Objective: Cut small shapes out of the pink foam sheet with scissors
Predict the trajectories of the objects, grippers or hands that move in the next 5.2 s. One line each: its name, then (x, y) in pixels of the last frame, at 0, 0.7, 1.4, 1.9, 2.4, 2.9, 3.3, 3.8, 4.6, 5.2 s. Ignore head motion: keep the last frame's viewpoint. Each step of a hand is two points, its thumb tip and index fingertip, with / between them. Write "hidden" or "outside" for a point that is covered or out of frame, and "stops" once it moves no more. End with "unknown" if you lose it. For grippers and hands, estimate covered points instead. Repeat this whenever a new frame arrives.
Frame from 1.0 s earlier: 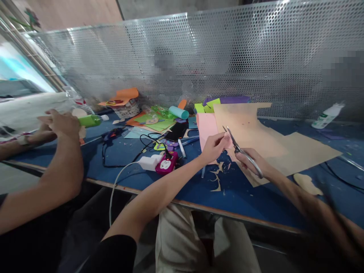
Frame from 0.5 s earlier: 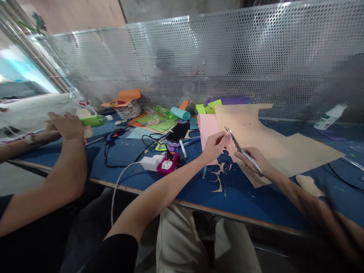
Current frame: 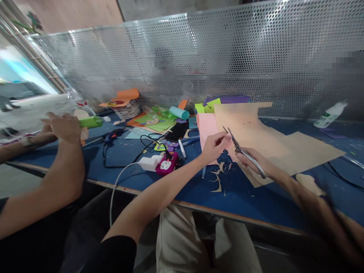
left hand: (232, 136)/(225, 147) (233, 137)/(227, 149) (234, 133)/(230, 140) stops

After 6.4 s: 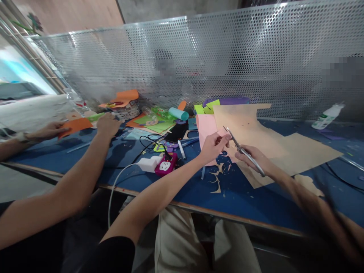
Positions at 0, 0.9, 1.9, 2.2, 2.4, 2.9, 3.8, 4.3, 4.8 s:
silver metal scissors: (242, 150) (242, 151) (242, 151) (242, 152) (242, 152) (243, 151) (242, 150) (245, 146) (274, 135)
small pink foam piece: (227, 138) (226, 138) (229, 140) (229, 140) (229, 141) (229, 141) (228, 140) (223, 140) (216, 137)
left hand: (230, 135)/(228, 144) (230, 136)/(229, 142) (232, 138)/(230, 146) (233, 138)/(229, 147) (234, 138)/(228, 149) (234, 138)/(227, 150) (232, 138)/(231, 146) (225, 134)/(226, 142) (214, 127)/(218, 134)
right hand: (234, 155)/(241, 158) (234, 156)/(240, 158) (238, 157)/(238, 160) (238, 157)/(239, 160) (238, 157)/(241, 161) (237, 157)/(242, 159) (239, 156)/(242, 159) (237, 150)/(241, 153) (281, 133)/(261, 134)

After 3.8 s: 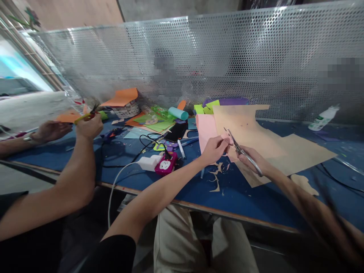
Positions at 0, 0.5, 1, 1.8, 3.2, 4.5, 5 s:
silver metal scissors: (241, 150) (244, 146) (272, 135) (271, 138) (236, 152) (237, 153) (238, 151)
small pink foam piece: (227, 140) (222, 140) (216, 137) (207, 137) (220, 135) stops
left hand: (231, 138)/(230, 146) (224, 134)/(225, 143) (214, 127)/(218, 134) (205, 132)/(207, 133) (223, 134)/(223, 141) (227, 135)/(225, 144) (224, 133)/(224, 140)
right hand: (238, 156)/(241, 159) (236, 150)/(240, 153) (278, 134)/(259, 134) (278, 135)/(259, 135) (236, 159)/(230, 159) (242, 161)/(236, 163) (244, 160)/(234, 159)

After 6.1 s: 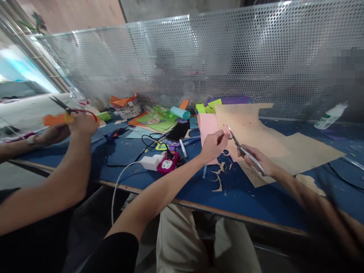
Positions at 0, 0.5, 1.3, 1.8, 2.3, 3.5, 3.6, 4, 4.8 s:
silver metal scissors: (242, 149) (243, 150) (242, 150) (241, 150) (240, 150) (249, 140) (248, 143) (242, 150) (243, 152)
right hand: (245, 157)/(241, 158) (242, 156)/(243, 159) (247, 157)/(242, 160) (248, 159)/(239, 160) (247, 160)/(238, 161) (248, 148)/(242, 146) (250, 152)/(241, 151) (244, 158)/(240, 158) (250, 159)/(241, 160)

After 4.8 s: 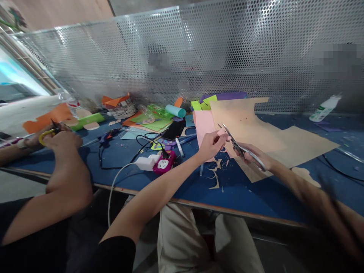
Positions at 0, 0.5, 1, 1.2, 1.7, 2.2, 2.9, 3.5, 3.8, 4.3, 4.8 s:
silver metal scissors: (239, 149) (239, 148) (239, 148) (239, 148) (239, 148) (240, 148) (252, 129) (256, 129) stops
small pink foam piece: (224, 135) (223, 135) (224, 136) (224, 135) (223, 135) (224, 135) (229, 142) (235, 143) (237, 140) stops
left hand: (229, 134)/(226, 144) (230, 134)/(228, 143) (231, 135)/(229, 143) (231, 136)/(229, 143) (231, 136)/(229, 143) (230, 135)/(229, 143) (231, 140)/(223, 150) (231, 140)/(231, 143) (237, 145)/(231, 137) (232, 140)/(232, 132) (232, 140)/(232, 133)
right hand: (246, 155)/(237, 156) (247, 155)/(231, 152) unknown

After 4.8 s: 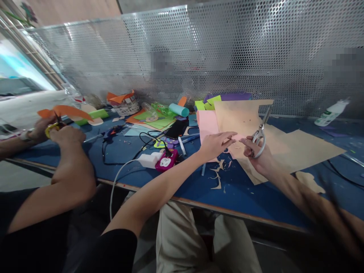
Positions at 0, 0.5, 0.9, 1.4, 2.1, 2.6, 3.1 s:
silver metal scissors: (261, 131) (261, 132) (263, 131) (261, 131) (258, 131) (252, 132) (258, 129)
left hand: (236, 141)/(235, 134) (237, 143)/(236, 134) (233, 140)/(232, 140) (235, 140)/(233, 140) (230, 138)/(230, 138) (232, 135)/(233, 141) (238, 147)/(234, 152)

